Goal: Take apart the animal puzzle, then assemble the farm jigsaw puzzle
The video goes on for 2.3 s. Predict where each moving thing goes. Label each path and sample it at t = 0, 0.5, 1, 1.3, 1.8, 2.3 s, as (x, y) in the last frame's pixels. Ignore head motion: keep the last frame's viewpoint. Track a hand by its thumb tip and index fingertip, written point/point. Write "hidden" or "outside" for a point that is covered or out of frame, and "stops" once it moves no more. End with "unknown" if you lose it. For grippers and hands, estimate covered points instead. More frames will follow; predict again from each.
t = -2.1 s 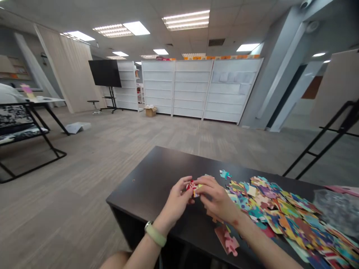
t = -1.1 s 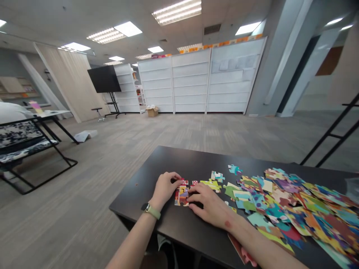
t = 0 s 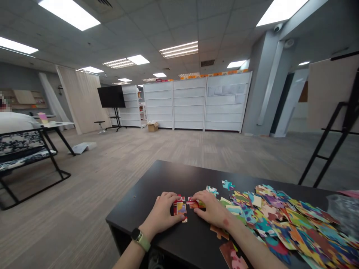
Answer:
right hand: (196, 210)/(191, 202) (198, 211)/(190, 203) (195, 208)/(192, 206) (194, 207)/(190, 207) (203, 211)/(194, 196) (212, 208)/(201, 199)

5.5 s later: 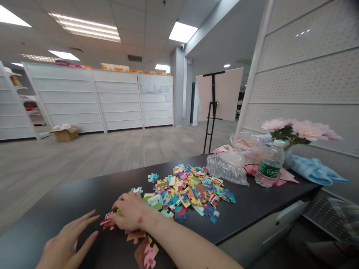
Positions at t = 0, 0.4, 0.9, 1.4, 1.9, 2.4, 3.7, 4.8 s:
red, yellow and purple barn puzzle section: hidden (60, 256) (60, 256) (60, 256) (60, 256) (60, 256) (68, 246) (70, 249)
orange and teal roof puzzle piece: hidden hidden hidden (174, 174) (99, 207) (96, 209) (96, 209) (92, 216)
left hand: (102, 230)/(104, 217) (137, 210)/(140, 201) (143, 204)/(147, 198) (46, 246)/(55, 224) (61, 263)/(71, 224) (66, 257)/(73, 223) (77, 246)/(84, 220) (83, 250)/(83, 212)
right hand: (109, 218)/(113, 211) (192, 197)/(193, 184) (214, 180)/(211, 179) (177, 178)/(176, 175) (95, 201)/(100, 199) (110, 198)/(106, 201) (109, 222)/(103, 220) (98, 213)/(95, 218)

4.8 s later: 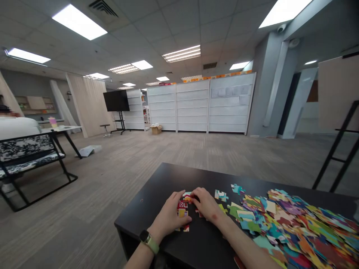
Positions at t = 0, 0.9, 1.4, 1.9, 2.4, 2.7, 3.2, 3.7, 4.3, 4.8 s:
red, yellow and purple barn puzzle section: (183, 214) (185, 223) (181, 220) (177, 214) stops
left hand: (189, 221)/(187, 192) (188, 218)/(184, 194) (184, 217)/(182, 196) (179, 205)/(178, 196) outside/(277, 250) (273, 256)/(288, 257) (269, 239)/(276, 246) (243, 225)/(250, 231) (257, 230)/(270, 239) outside/(299, 256)
right hand: (193, 198)/(190, 200) (211, 217)/(202, 219) unknown

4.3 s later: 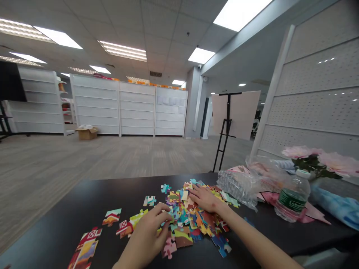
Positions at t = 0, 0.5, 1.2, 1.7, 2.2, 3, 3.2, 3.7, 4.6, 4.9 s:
red, yellow and purple barn puzzle section: (85, 249) (85, 249) (85, 249) (85, 249) (85, 249) (99, 259) (95, 258) (95, 260) (91, 257) (92, 262)
brown, orange and purple puzzle piece: hidden hidden hidden hidden hidden (149, 217) (110, 252) (116, 255) (112, 257) (114, 259)
left hand: (166, 222)/(174, 225) (185, 245)/(191, 226) (199, 259)/(197, 226) (199, 249)/(194, 220) (135, 222)/(140, 207) outside/(111, 241) outside/(111, 239) outside/(110, 240) (103, 265)/(103, 242) (105, 265)/(111, 257)
right hand: (190, 195)/(187, 188) (209, 199)/(202, 197) (208, 191)/(205, 183) (208, 187)/(207, 186) unknown

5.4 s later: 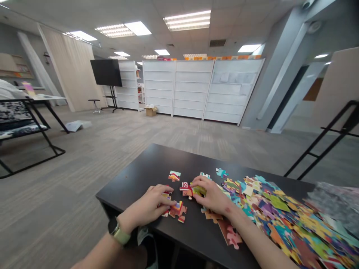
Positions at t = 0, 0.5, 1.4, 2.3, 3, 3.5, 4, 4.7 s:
red, yellow and purple barn puzzle section: (167, 203) (155, 196) (157, 192) (160, 196) (152, 196) (155, 194) (155, 197) (156, 199)
red and lime green puzzle section: (192, 191) (179, 193) (180, 193) (182, 192) (183, 192) (184, 191) (183, 186) (183, 186)
brown, orange and purple puzzle piece: (179, 211) (164, 194) (166, 194) (168, 198) stops
left hand: (169, 206)/(178, 207) (158, 196)/(163, 192) (164, 193)/(165, 190) (164, 202)/(168, 193) (151, 203)/(158, 188) (154, 202)/(159, 189) (158, 208)/(166, 193) (161, 208)/(168, 204)
right hand: (196, 194)/(189, 189) (185, 198)/(179, 197) (185, 199)/(180, 199) (187, 197)/(181, 197) (188, 196)/(182, 197) (189, 195)/(184, 194) (177, 211)/(174, 197) (177, 208)/(171, 207)

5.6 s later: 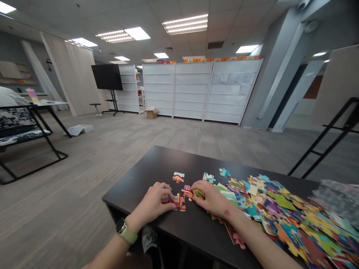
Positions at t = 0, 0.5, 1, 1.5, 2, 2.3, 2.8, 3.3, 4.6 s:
red and lime green puzzle section: (193, 193) (193, 195) (191, 201) (198, 188) stops
brown, orange and purple puzzle piece: (179, 202) (178, 203) (175, 202) (176, 202) (178, 199) (176, 202) (179, 206) (179, 206) (173, 194)
teal, yellow and brown puzzle piece: hidden hidden hidden (218, 212) (218, 212) (218, 212) (203, 210) (194, 207) (189, 210)
left hand: (176, 207)/(175, 204) (172, 210)/(177, 207) (168, 205)/(174, 204) (162, 206)/(174, 202) (163, 208)/(175, 202) (166, 206)/(171, 207) (171, 209)/(174, 209) (173, 210)/(176, 210) (171, 197)/(170, 193)
right hand: (194, 196)/(189, 192) (196, 199)/(190, 196) (195, 206)/(190, 205) (215, 173)/(208, 170) (233, 166)/(225, 164) (218, 206)/(215, 201) (205, 217)/(197, 202) (193, 215)/(191, 213) (192, 219)/(187, 202)

